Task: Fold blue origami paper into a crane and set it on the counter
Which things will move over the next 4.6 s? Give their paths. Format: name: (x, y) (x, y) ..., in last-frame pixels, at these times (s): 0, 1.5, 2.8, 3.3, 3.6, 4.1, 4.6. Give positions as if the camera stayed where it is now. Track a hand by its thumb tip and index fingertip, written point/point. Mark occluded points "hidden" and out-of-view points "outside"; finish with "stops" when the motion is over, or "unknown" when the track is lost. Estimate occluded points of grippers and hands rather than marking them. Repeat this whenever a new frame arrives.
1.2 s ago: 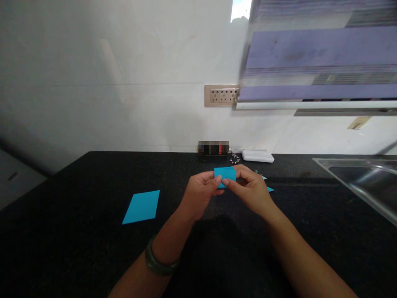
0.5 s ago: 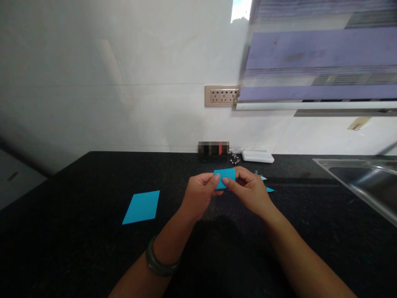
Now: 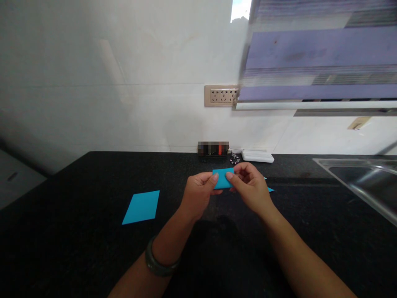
folded blue origami paper: (223, 178) (231, 185) (227, 174) (226, 175) (223, 175) (221, 173) (227, 182)
left hand: (220, 175)/(225, 178) (226, 184)/(227, 192) (222, 180)/(219, 186) (221, 180)/(218, 186) (218, 178)/(216, 184) (216, 177)/(214, 185) (222, 182)/(219, 191)
right hand: (228, 175)/(231, 172) (227, 179)/(226, 176) (221, 185)/(220, 184) (224, 183)/(227, 189) (233, 176)/(233, 179) (230, 181)/(232, 188) (231, 172)/(230, 179)

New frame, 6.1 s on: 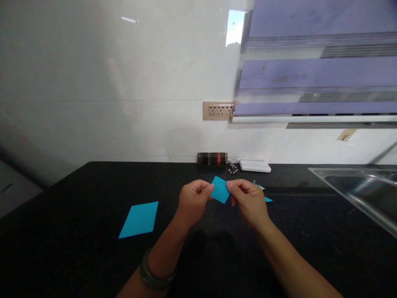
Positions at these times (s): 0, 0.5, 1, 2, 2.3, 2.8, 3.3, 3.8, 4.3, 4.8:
folded blue origami paper: (220, 190) (217, 193) (219, 192) (222, 190) (219, 198) (215, 194) (211, 197) (205, 196) stops
left hand: (214, 186)/(214, 192) (213, 183)/(214, 193) (214, 183)/(213, 190) (216, 187)/(218, 184) (219, 196)/(220, 188) (212, 186)/(212, 187) (210, 186)/(212, 190) (207, 185)/(209, 188) stops
right hand: (227, 183)/(227, 189) (226, 188)/(221, 189) (225, 188)/(223, 184) (226, 188)/(227, 185) (223, 193)/(221, 192) (223, 190)/(224, 187) (228, 194)/(217, 188) (223, 202)/(211, 197) stops

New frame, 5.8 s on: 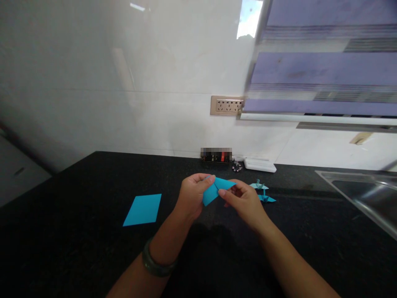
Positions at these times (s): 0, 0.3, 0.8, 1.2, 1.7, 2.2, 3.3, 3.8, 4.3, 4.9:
folded blue origami paper: (215, 189) (227, 195) (227, 191) (228, 191) (227, 191) (227, 197) (226, 197) (226, 197) (226, 193) (227, 194)
left hand: (215, 176)/(213, 179) (225, 186)/(223, 188) (225, 183)/(225, 185) (226, 184)/(226, 185) (226, 184)/(226, 186) (229, 187)/(227, 187) (222, 184)/(223, 187) (221, 182)/(223, 185) stops
right hand: (222, 191)/(222, 188) (229, 186)/(229, 190) (229, 188)/(229, 190) (229, 189)/(229, 190) (230, 187)/(230, 190) (229, 191)/(229, 198) (228, 192)/(227, 197) (228, 191)/(227, 196) stops

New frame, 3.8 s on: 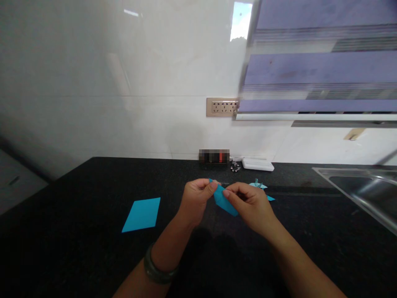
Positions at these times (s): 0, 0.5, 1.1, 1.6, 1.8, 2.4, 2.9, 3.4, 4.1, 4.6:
folded blue origami paper: (223, 199) (223, 194) (223, 195) (223, 191) (224, 193) (227, 190) (224, 197) (220, 199) (219, 202) (219, 204)
left hand: (217, 184)/(220, 186) (218, 183)/(218, 185) (216, 183)/(221, 185) (217, 183)/(216, 186) (218, 183)/(218, 186) (220, 184)/(222, 191) (225, 188)/(223, 184) (219, 184)/(220, 186) (220, 184)/(219, 187) (217, 181)/(219, 186)
right hand: (225, 193)/(224, 198) (227, 192)/(225, 197) (228, 192)/(225, 195) (228, 192)/(225, 195) (229, 191)/(226, 194) (230, 188)/(231, 192) (225, 193)/(229, 201) (223, 196)/(226, 204) (222, 198)/(229, 209) (223, 200)/(230, 211)

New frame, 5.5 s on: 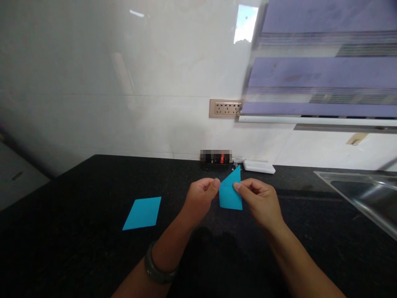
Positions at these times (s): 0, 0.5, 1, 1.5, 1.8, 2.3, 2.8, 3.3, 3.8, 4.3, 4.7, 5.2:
folded blue origami paper: (231, 190) (222, 194) (219, 193) (227, 177) (227, 181) (226, 188) (231, 181) (229, 192) (225, 194) (219, 198) stops
left hand: (220, 180)/(222, 190) (220, 187)/(221, 193) (215, 184)/(216, 190) (226, 187)/(223, 182) (226, 187)/(226, 192) (230, 193)/(230, 186) (226, 188)/(228, 187) (226, 185)/(226, 184) (224, 186)/(228, 189) (219, 187)/(223, 189) stops
right hand: (235, 185)/(237, 192) (228, 191)/(228, 188) (236, 192)/(235, 198) (234, 184)/(235, 193) (234, 184)/(235, 193) (235, 184)/(235, 190) (244, 178)/(242, 174) (232, 190)/(231, 190) (235, 187)/(228, 183) (237, 199)/(223, 193) (235, 203)/(220, 198) (232, 205)/(220, 199)

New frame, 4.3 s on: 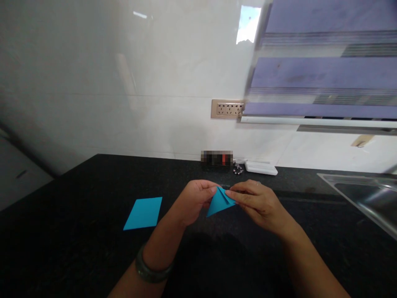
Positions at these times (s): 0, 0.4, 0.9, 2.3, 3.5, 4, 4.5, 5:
folded blue origami paper: (221, 200) (218, 201) (219, 201) (225, 203) (225, 194) (230, 196) (240, 196) (231, 186)
left hand: (221, 189)/(225, 190) (221, 189)/(225, 190) (220, 190)/(224, 191) (229, 193)/(229, 195) (223, 185)/(221, 186) (228, 192)/(227, 199) (230, 196)/(230, 204) (229, 186)/(238, 198)
right hand: (239, 201)/(224, 194) (237, 206)/(222, 200) (234, 208)/(221, 201) (230, 196)/(229, 201) (227, 192)/(228, 203) (234, 191)/(231, 187) (241, 185)/(238, 188) (238, 196)/(231, 193)

